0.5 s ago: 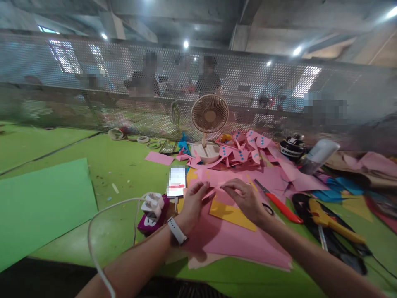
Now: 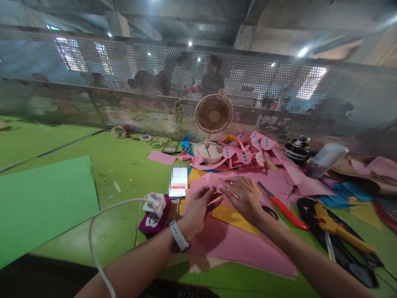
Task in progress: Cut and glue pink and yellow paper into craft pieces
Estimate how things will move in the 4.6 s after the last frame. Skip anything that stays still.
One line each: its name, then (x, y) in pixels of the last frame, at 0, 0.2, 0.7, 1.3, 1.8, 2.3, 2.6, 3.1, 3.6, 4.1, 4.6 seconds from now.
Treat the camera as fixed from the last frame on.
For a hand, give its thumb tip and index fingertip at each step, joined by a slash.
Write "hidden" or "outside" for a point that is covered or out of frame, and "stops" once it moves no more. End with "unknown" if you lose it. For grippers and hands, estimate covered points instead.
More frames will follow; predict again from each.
left hand: (216, 189)/(213, 191) (216, 189)/(213, 191) (215, 187)/(211, 189) (214, 187)/(211, 189) (214, 187)/(211, 190) (215, 188)/(212, 190) (215, 187)/(212, 190) (216, 188)/(214, 190) (216, 189)/(214, 192) (218, 189)/(215, 193) (224, 192)/(223, 195)
right hand: (225, 191)/(220, 182) (228, 188)/(221, 181) (231, 192)/(226, 185) (233, 202)/(225, 189) (231, 211)/(227, 189) (231, 209)/(226, 190) (230, 209)/(225, 190) (230, 210)/(224, 190) (230, 211)/(222, 191) (232, 196)/(228, 179) (229, 194)/(227, 176)

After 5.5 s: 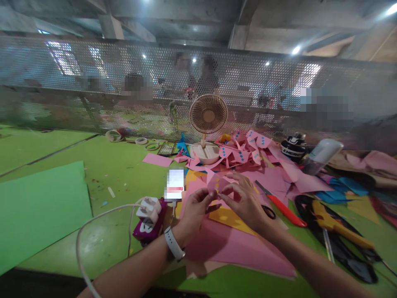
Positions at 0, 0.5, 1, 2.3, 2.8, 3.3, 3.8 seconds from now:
left hand: (217, 193)/(216, 196) (215, 195)/(212, 194) (216, 196)/(212, 195) (215, 194)/(218, 197) (220, 195)/(221, 200) (221, 197)/(220, 200) (222, 199)/(220, 201)

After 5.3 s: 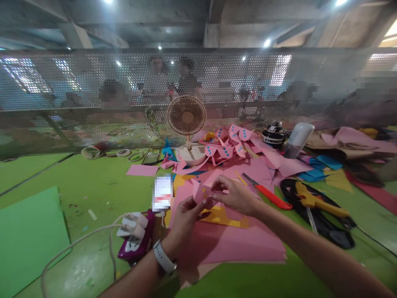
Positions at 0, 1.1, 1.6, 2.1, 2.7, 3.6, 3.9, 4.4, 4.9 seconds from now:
folded pink paper piece: (203, 192) (215, 202) (210, 196) (206, 200) (202, 197) (209, 197) (212, 203) (197, 194) (202, 197)
left hand: (209, 201)/(208, 203) (208, 199)/(204, 210) (205, 196)/(205, 198) (200, 193)/(198, 195) (190, 188)/(195, 191) (207, 203)/(205, 197) (213, 207)/(212, 202) (207, 199)/(205, 198) (213, 203)/(210, 203)
right hand: (212, 195)/(214, 192) (218, 179)/(218, 184) (213, 190)/(216, 193) (216, 193)/(215, 194) (219, 194)/(224, 196) (215, 191)/(214, 187) (221, 193)/(220, 189) (266, 188)/(264, 185) (329, 210)/(314, 194)

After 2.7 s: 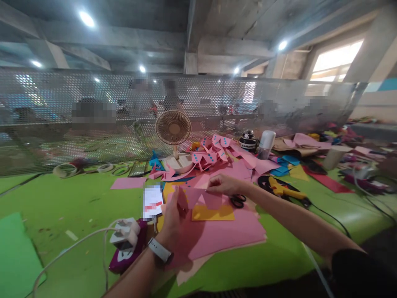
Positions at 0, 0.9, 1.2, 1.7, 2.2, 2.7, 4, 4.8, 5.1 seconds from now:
folded pink paper piece: (194, 197) (199, 195) (203, 200) (189, 194) (193, 196) stops
yellow hot glue gun: (283, 190) (283, 190) (283, 190) (283, 190) (283, 187) (280, 189) (228, 188) (225, 197) (225, 196)
left hand: (182, 189)/(187, 192) (198, 200)/(196, 196) (204, 203)/(203, 200) (198, 197)/(196, 198) (203, 199)/(201, 201) (203, 203)/(203, 205) (199, 201)/(199, 206) stops
right hand: (208, 192)/(212, 195) (205, 189)/(203, 186) (210, 191)/(209, 187) (245, 182)/(244, 180) (295, 195)/(283, 185) (292, 195)/(282, 188) (223, 197)/(220, 192) (220, 209)/(218, 205) (221, 209)/(218, 206)

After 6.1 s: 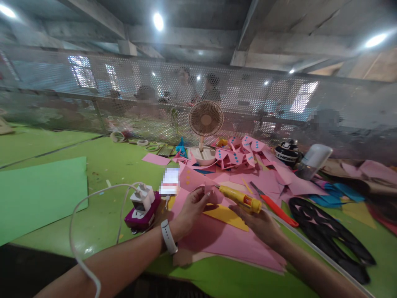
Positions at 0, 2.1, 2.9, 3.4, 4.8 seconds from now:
folded pink paper piece: (206, 186) (201, 181) (198, 177) (196, 176) (200, 183)
yellow hot glue gun: (242, 198) (242, 200) (309, 210) (306, 211) (310, 216)
left hand: (213, 193)/(213, 195) (215, 193)/(212, 197) (210, 186)/(205, 185) (207, 183)/(203, 184) (208, 188)/(202, 189)
right hand: (232, 208)/(229, 203) (235, 210)/(231, 206) (311, 218)/(309, 205) (303, 208)/(297, 202) (222, 190)/(220, 192)

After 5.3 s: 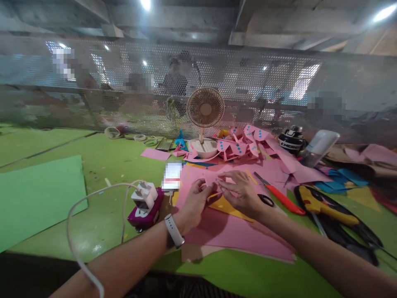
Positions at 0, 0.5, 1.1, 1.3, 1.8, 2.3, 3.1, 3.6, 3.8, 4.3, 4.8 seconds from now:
folded pink paper piece: (206, 180) (208, 180) (209, 180) (209, 180) (208, 179) (213, 179) stops
left hand: (217, 184)/(208, 184) (217, 185)/(206, 183) (215, 184)/(208, 185) (217, 185)/(208, 184) (221, 186)/(208, 191) (222, 188)/(218, 189) (224, 189)/(221, 187) (225, 190)/(220, 190) (225, 191)/(219, 191) (226, 191)/(223, 190) (225, 189)/(222, 188)
right hand: (224, 190)/(215, 184) (228, 190)/(219, 181) (224, 202)/(218, 188) (226, 198)/(218, 185) (229, 188)/(224, 184) (228, 185)/(226, 185) stops

